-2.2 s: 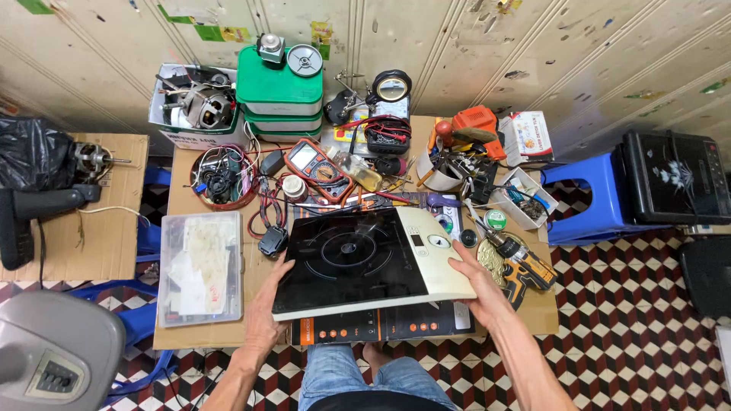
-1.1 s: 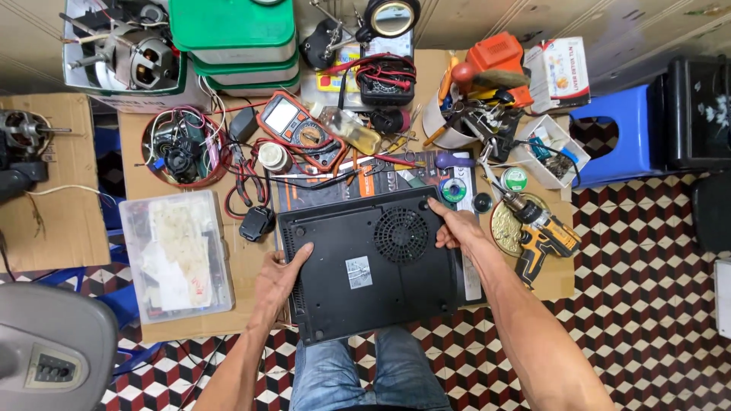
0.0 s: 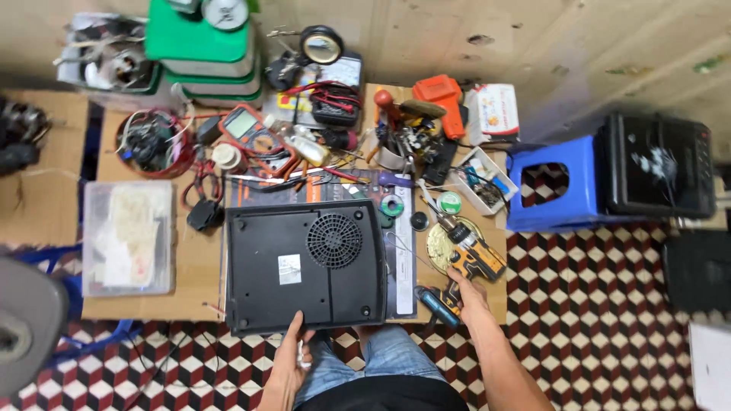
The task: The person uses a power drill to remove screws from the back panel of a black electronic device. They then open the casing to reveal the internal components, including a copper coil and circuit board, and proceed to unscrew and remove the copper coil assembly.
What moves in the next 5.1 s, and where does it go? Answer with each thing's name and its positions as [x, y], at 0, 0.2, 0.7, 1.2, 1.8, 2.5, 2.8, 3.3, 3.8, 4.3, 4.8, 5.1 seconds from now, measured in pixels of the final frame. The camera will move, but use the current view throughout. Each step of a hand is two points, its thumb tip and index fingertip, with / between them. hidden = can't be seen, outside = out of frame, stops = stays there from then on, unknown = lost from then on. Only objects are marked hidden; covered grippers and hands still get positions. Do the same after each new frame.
yellow and black cordless drill: [472, 261] [478, 264] [532, 283] [464, 329] [413, 351] [382, 327] [388, 329] [386, 331] [384, 332] [398, 338] [407, 252] [387, 204]
left hand: [299, 315]/[310, 328] [300, 316]/[311, 330] [300, 313]/[307, 324] [330, 327]/[327, 323] [307, 341]/[298, 315] [311, 341]/[302, 315] [348, 336]/[345, 313] [344, 337]/[345, 317] [341, 336]/[343, 313] [338, 331]/[340, 312] [324, 306]/[324, 304] [299, 289]/[295, 276]
right hand: [448, 270]/[452, 277] [458, 277]/[462, 282] [503, 297]/[511, 291] [446, 338]/[445, 317] [399, 363]/[412, 349] [382, 353]/[385, 335] [381, 351]/[390, 336] [375, 352]/[381, 334] [371, 355]/[382, 339] [376, 360]/[389, 348] [382, 267]/[386, 258] [366, 224]/[372, 218]

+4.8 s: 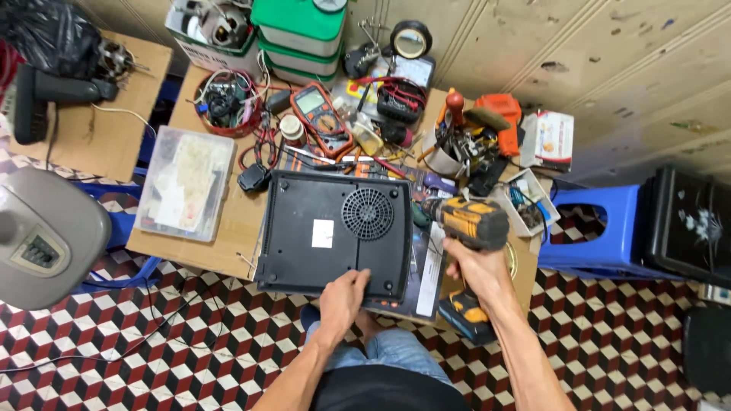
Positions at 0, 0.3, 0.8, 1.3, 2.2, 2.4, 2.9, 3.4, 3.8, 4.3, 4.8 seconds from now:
black induction cooktop: [335, 236] [335, 236] [335, 236] [340, 227] [338, 231] [339, 230] [338, 225] [341, 225] [341, 222] stops
yellow and black cordless drill: [473, 232] [458, 186] [451, 185] [438, 176] [428, 174] [429, 175] [436, 173] [441, 175] [439, 176] [449, 189] [404, 178]
left hand: [370, 275]/[367, 274] [345, 256]/[341, 243] [338, 195]/[343, 193] [322, 150]/[317, 129] [377, 221]/[370, 170] [375, 221]/[369, 169] [378, 218]/[369, 166] [358, 229]/[339, 180] [359, 229]/[337, 181] [354, 229]/[332, 187] [348, 235]/[338, 192]
right hand: [444, 242]/[447, 236] [433, 200]/[437, 197] [429, 198]/[432, 196] [420, 188]/[426, 192] [416, 188]/[431, 185] [416, 189]/[428, 191] [419, 185]/[430, 184] [423, 189]/[432, 194] [421, 186]/[430, 195] [423, 201]/[426, 200] [384, 188]/[389, 191]

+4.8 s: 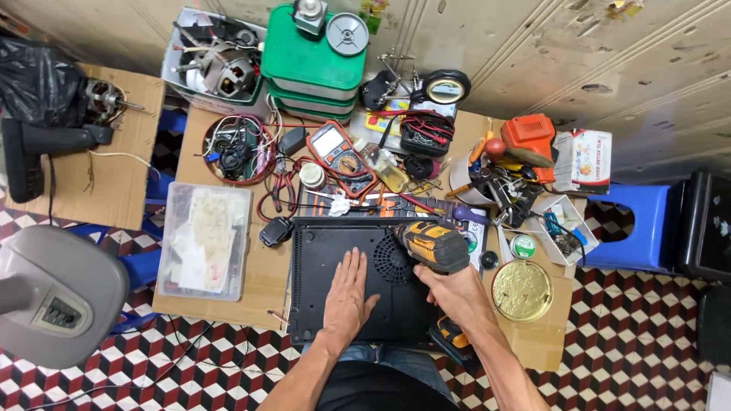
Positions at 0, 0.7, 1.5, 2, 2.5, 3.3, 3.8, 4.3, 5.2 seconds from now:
black induction cooktop: [363, 281] [364, 276] [373, 288] [375, 283] [373, 278] [381, 278] stops
yellow and black cordless drill: [437, 255] [427, 262] [453, 372] [451, 386] [442, 403] [434, 389] [426, 382] stops
left hand: [376, 298]/[362, 254] [372, 298]/[361, 252] [333, 326]/[323, 295] [329, 336]/[299, 308] [330, 334]/[297, 303] [359, 360]/[359, 349] [397, 338]/[399, 331] [391, 332]/[395, 338] [385, 333]/[392, 337]
right hand: [417, 268]/[421, 268] [406, 277]/[411, 280] [436, 391]/[439, 389] [428, 404]/[425, 392] outside [421, 410]/[424, 400] [413, 404]/[419, 388] [412, 404]/[422, 410] [408, 406]/[417, 402]

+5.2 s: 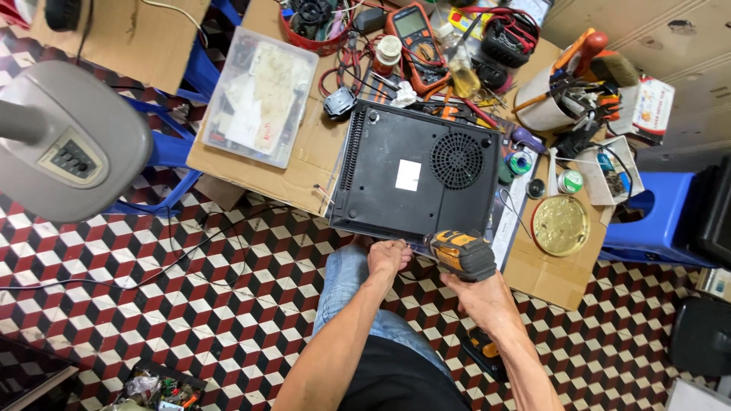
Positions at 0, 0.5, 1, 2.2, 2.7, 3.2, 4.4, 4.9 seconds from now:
yellow and black cordless drill: [464, 261] [444, 272] [398, 242] [373, 238] [376, 236] [379, 242] [411, 242] [431, 154]
left hand: [403, 239]/[408, 246] [335, 223]/[326, 219] [343, 223]/[338, 222] [342, 220]/[340, 223] [344, 222]/[332, 218] [353, 227]/[359, 227] [346, 221]/[350, 221] [365, 140]/[355, 125]
right hand: [441, 275]/[448, 277] [417, 294]/[421, 282] [376, 255]/[377, 255] [361, 254]/[375, 239] [359, 251]/[380, 233] [360, 255]/[374, 244] [378, 252]/[387, 242] [396, 162]/[401, 159]

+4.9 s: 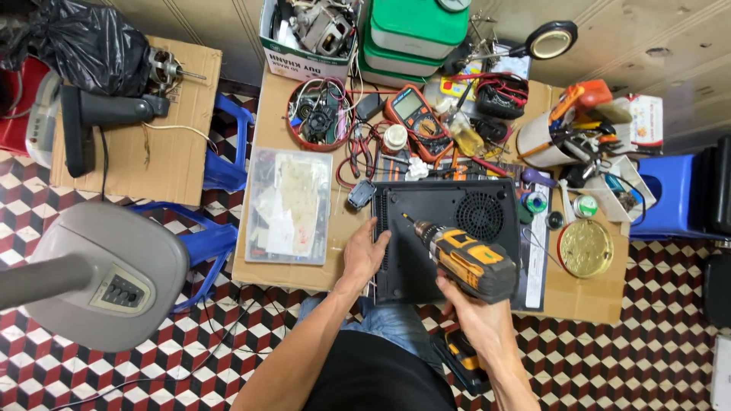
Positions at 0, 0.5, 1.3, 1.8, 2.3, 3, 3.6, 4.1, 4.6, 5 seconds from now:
yellow and black cordless drill: [471, 269] [461, 211] [437, 202] [432, 189] [428, 187] [423, 188] [419, 187] [421, 185] stops
left hand: [387, 233]/[372, 217] [377, 222]/[358, 210] [395, 232]/[367, 214] [392, 240]/[373, 212] [394, 241]/[369, 210] stops
right hand: [440, 285]/[441, 275] [434, 228]/[434, 229] [419, 221]/[423, 225] [418, 209]/[427, 210] [419, 214]/[429, 213] [421, 212]/[428, 195] [412, 208]/[425, 192] [413, 206]/[427, 205] stops

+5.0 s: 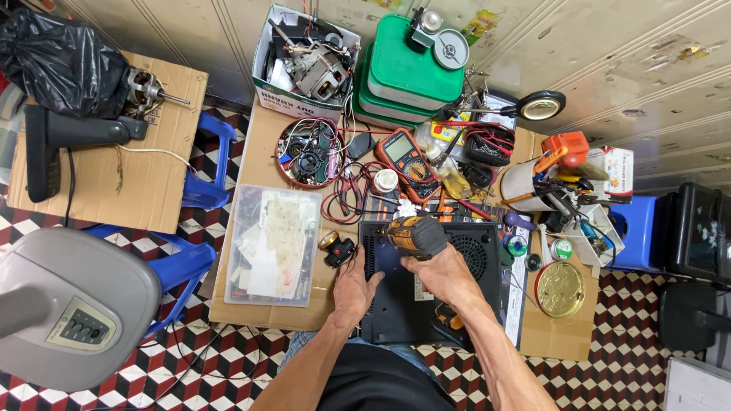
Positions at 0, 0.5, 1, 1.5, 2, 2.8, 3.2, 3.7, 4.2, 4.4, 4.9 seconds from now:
black induction cooktop: [429, 283] [432, 280] [427, 272] [422, 271] [430, 278] [432, 280] [431, 284] [429, 285] [432, 286] [430, 290] [443, 301]
yellow and black cordless drill: [417, 241] [437, 264] [563, 394] [626, 365] [601, 307] [569, 296] [586, 307] stops
left hand: [381, 276]/[358, 244] [382, 270]/[359, 239] [374, 262]/[355, 236] [387, 303]/[365, 279] [403, 348]/[374, 330] [400, 339]/[375, 328] [383, 337]/[370, 326] [380, 341]/[370, 334] [380, 341]/[372, 338] [379, 344]/[371, 341] [352, 362]/[345, 353]
right hand: [402, 261]/[417, 262] [415, 280]/[418, 278] [524, 377]/[524, 364] [615, 359]/[603, 343] [592, 304]/[578, 293] [553, 296]/[552, 293] [566, 320]/[571, 318] [476, 329]/[487, 327] [480, 329]/[483, 333] [482, 323]/[488, 333] [406, 355]/[410, 345]

